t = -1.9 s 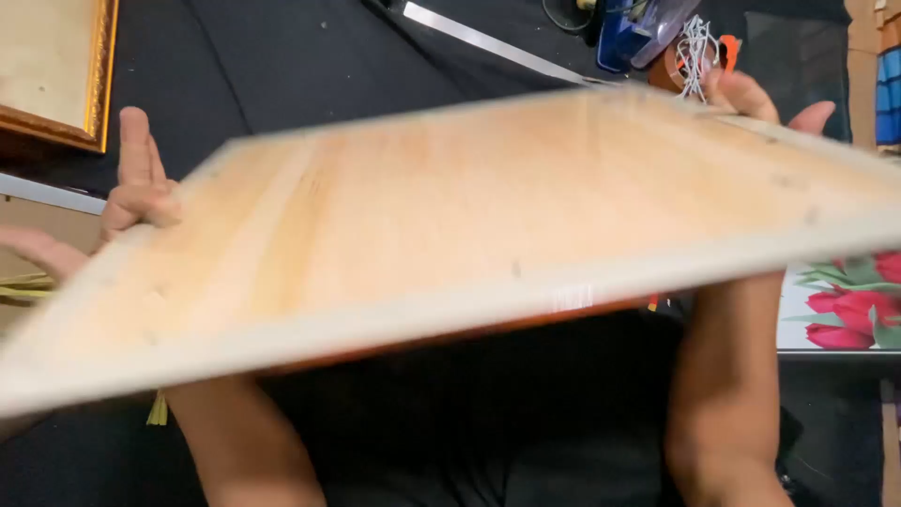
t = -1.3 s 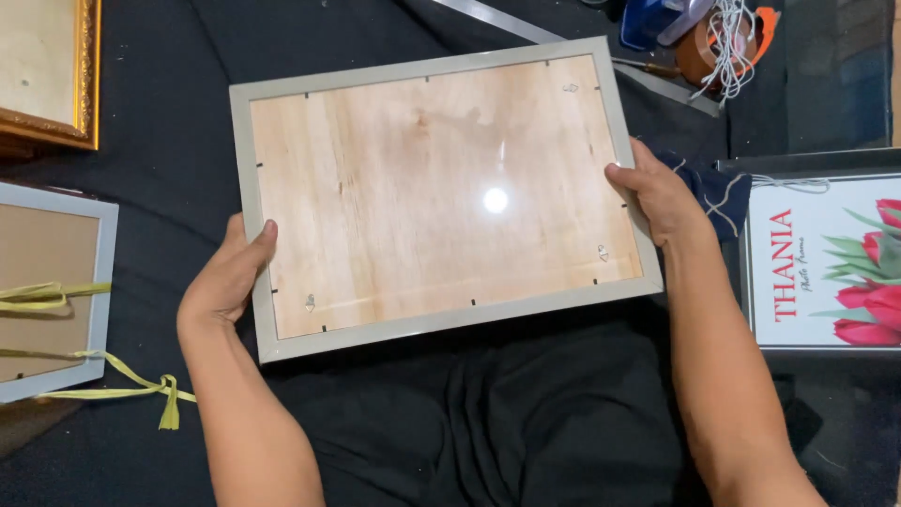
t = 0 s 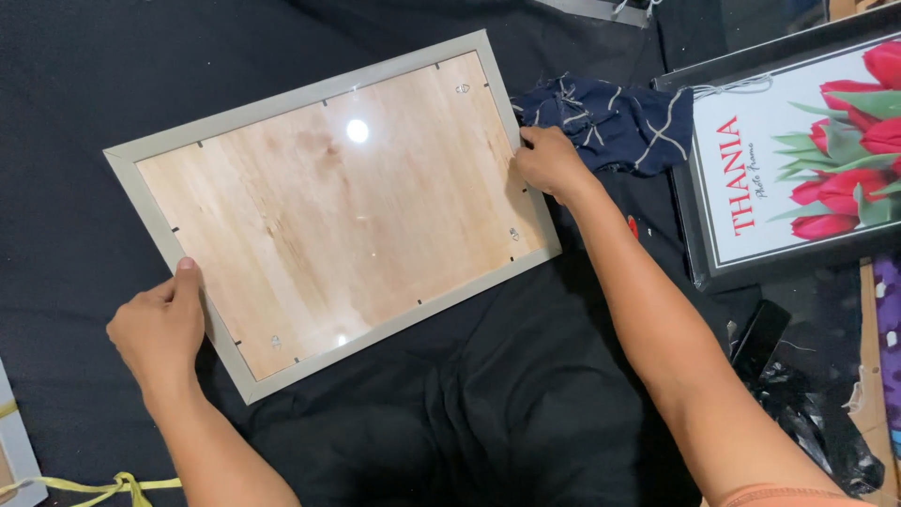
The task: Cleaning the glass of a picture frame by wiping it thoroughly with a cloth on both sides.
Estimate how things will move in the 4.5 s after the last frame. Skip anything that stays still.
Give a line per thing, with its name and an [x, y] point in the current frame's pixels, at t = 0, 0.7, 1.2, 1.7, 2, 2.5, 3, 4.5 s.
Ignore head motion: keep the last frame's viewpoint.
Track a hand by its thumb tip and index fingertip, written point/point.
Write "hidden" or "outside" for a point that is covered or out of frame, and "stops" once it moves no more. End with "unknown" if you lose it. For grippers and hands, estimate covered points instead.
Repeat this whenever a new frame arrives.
picture frame with grey and gold sides: [345, 211] [355, 202] [376, 185] stops
navy checked cloth: [605, 124] [696, 121] [505, 338] [428, 301] [428, 292] [460, 287] [510, 231] [418, 168]
left hand: [181, 264]/[176, 288] [267, 285]/[236, 263] [399, 317]/[391, 308] [400, 304]/[394, 289] [401, 307]/[408, 316] [450, 297]/[391, 259] [427, 212]/[428, 191] [500, 188]/[463, 154]
right hand: [524, 157]/[517, 149] [583, 90]/[588, 59] [465, 297]/[453, 270] [447, 306]/[446, 264] [443, 295]/[457, 240] [468, 236]/[461, 193] [494, 237]/[465, 178] [536, 77]/[548, 44]

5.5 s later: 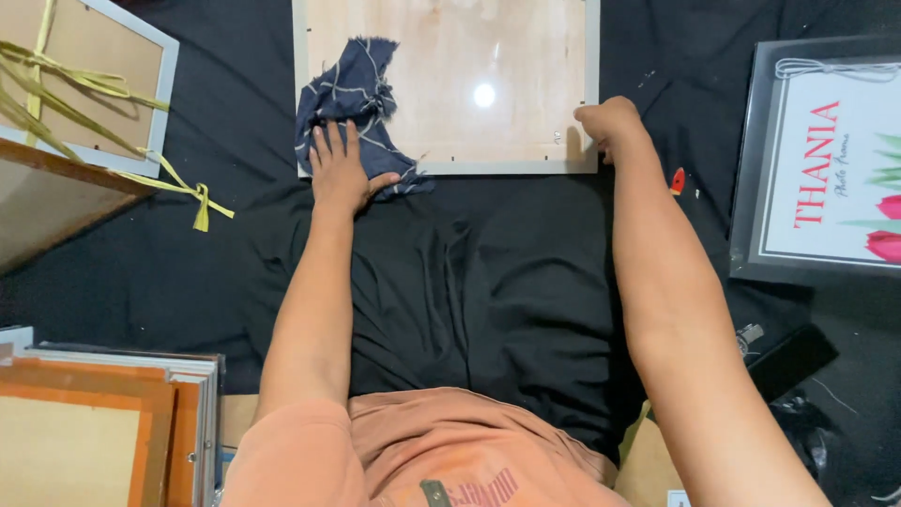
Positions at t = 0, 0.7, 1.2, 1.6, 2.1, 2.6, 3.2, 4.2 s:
navy checked cloth: [352, 120] [395, 103] [503, 105] [316, 120] [531, 107] [344, 129] [547, 88] [541, 77]
left hand: [399, 174]/[348, 122] [488, 166]/[448, 109] [524, 164]/[516, 124] [369, 136]/[327, 116] [590, 170]/[603, 136] [366, 131]/[322, 117] [605, 127]/[606, 84] [599, 106]/[605, 66]
right hand: [581, 117]/[605, 122] [598, 108]/[649, 90] [588, 113]/[638, 98] [598, 93]/[636, 79] [613, 96]/[658, 68] [602, 93]/[638, 68] [618, 102]/[656, 72] [620, 101]/[658, 76]

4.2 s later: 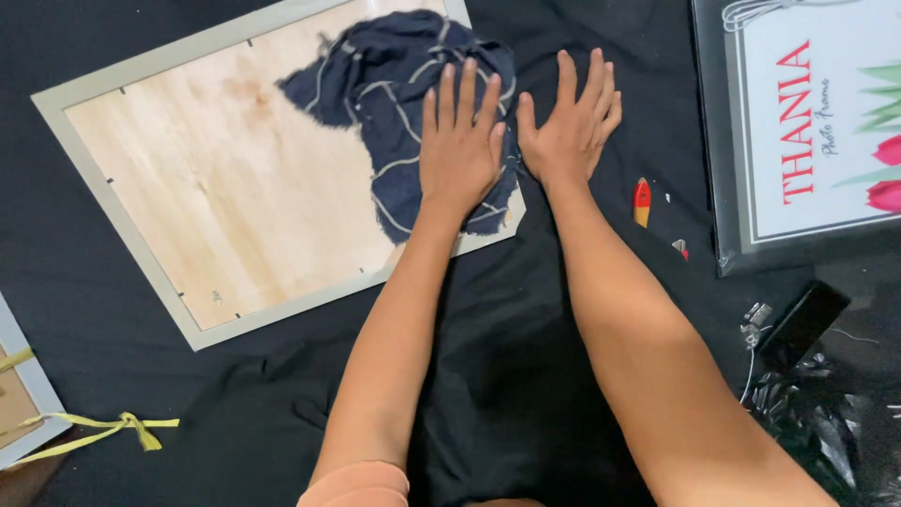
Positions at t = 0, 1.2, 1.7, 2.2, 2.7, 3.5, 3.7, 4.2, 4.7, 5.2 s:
navy checked cloth: [415, 113] [406, 74] [156, 167] [414, 79] [390, 135] [353, 226] [473, 194] [177, 265] [471, 143] [166, 211]
left hand: [501, 124]/[492, 73] [456, 43]/outside [139, 126]/[80, 134] [483, 35]/[469, 11] unknown
right hand: [527, 100]/[564, 55] [529, 102]/[567, 56] [515, 109]/[556, 61] [530, 112]/[570, 68] [552, 113]/[581, 78] [542, 112]/[579, 73] [545, 110]/[585, 71] [539, 111]/[574, 73] [546, 109]/[580, 69] [553, 111]/[581, 72]

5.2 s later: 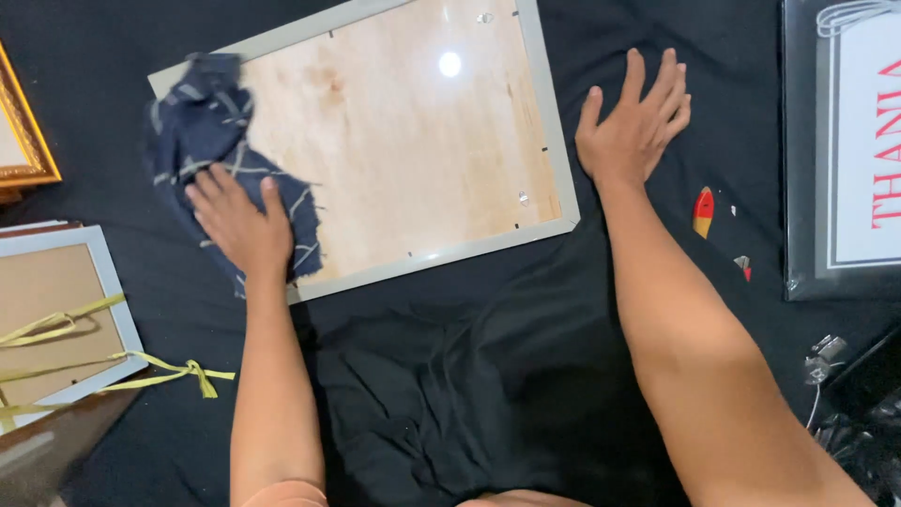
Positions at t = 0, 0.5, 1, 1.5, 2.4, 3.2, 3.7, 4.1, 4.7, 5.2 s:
navy checked cloth: [225, 169] [491, 81] [226, 135] [426, 41] [254, 182] [486, 185] [263, 211] [467, 47] [247, 138] [353, 250]
left hand: [273, 180]/[221, 167] [574, 100]/[544, 43] [263, 138]/[209, 126] [514, 40]/outside [296, 224]/[257, 181] [522, 215]/[515, 161] [301, 150]/[253, 162] [548, 53]/[526, 0] [299, 149]/[247, 119] [438, 302]/[411, 251]
right hand: [599, 97]/[634, 56] [601, 97]/[640, 53] [600, 100]/[637, 59] [600, 98]/[638, 55] [607, 95]/[639, 57] [612, 94]/[650, 54] [604, 97]/[641, 54] [609, 95]/[649, 53] [623, 91]/[662, 47] [493, 198]/[507, 139]

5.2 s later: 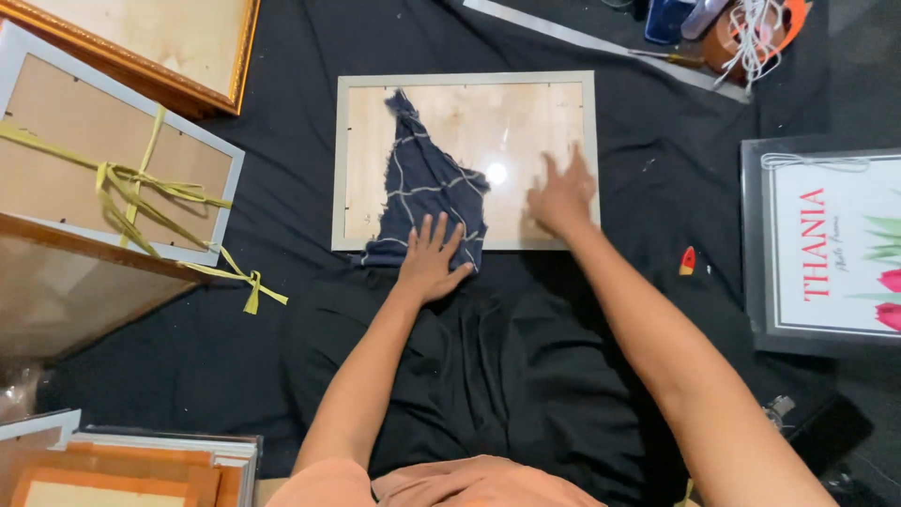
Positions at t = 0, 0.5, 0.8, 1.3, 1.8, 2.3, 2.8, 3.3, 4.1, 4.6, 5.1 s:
picture frame with grey and gold sides: [466, 162] [466, 162] [461, 149] [459, 143] [451, 145] [454, 143] [451, 157] [454, 164] [451, 167] [427, 91] [461, 152]
navy checked cloth: [429, 197] [497, 235] [502, 215] [353, 166] [534, 127] [364, 115] [498, 66] [652, 151] stops
left hand: [472, 262]/[459, 225] [358, 207]/[360, 198] [324, 178]/[316, 181] [314, 152]/[319, 167] [321, 158]/[314, 166] [325, 152]/[324, 168] [327, 164]/[315, 168] [336, 163]/[322, 172] [335, 161]/[323, 177] [221, 154]/[266, 131] [252, 146]/[299, 128]
right hand: [534, 188]/[551, 154] [522, 229]/[546, 221] [493, 217]/[523, 189] [344, 205]/[342, 170] [525, 128]/[558, 103] [350, 140]/[353, 101] [506, 72]/[519, 39] [674, 182]/[709, 163] [563, 138]/[590, 145] [646, 53]/[602, 46] [655, 115]/[635, 95]

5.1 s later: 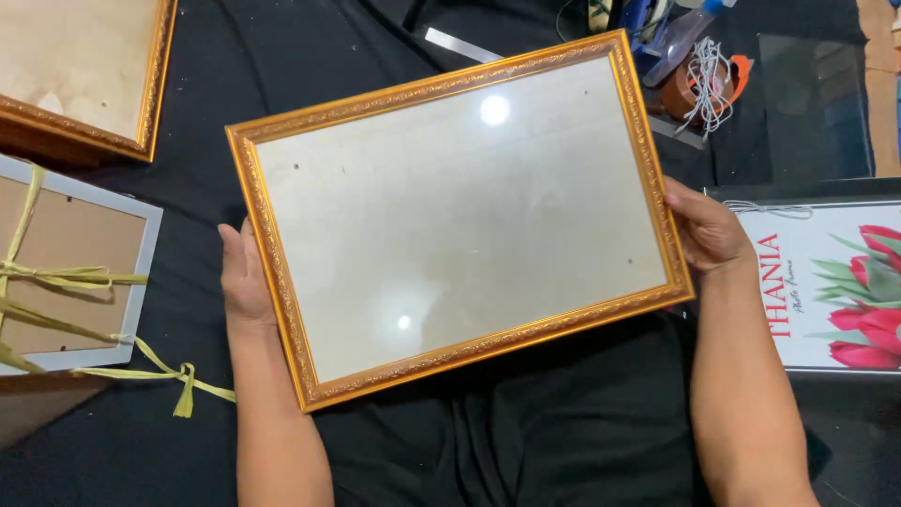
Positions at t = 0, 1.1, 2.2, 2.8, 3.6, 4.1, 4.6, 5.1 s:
picture frame with grey and gold sides: [462, 218] [420, 229] [415, 220] [423, 229] [411, 221] stops
navy checked cloth: [629, 211] [629, 211] [619, 205] [627, 212] [452, 245] [453, 248] [453, 267] [508, 335]
left hand: [213, 230]/[271, 196] [289, 223]/[288, 226] [299, 223]/[277, 216] [307, 225]/[287, 218] [421, 260]/[427, 254] [433, 266]/[432, 267] [402, 254]/[404, 248] [508, 368]/[485, 251]
right hand: [673, 197]/[645, 173] [575, 213]/[571, 211] [615, 229]/[617, 229] [644, 249]/[639, 248] [491, 243]/[482, 236] [480, 248]/[478, 245] [496, 226]/[487, 229] [546, 307]/[540, 316]

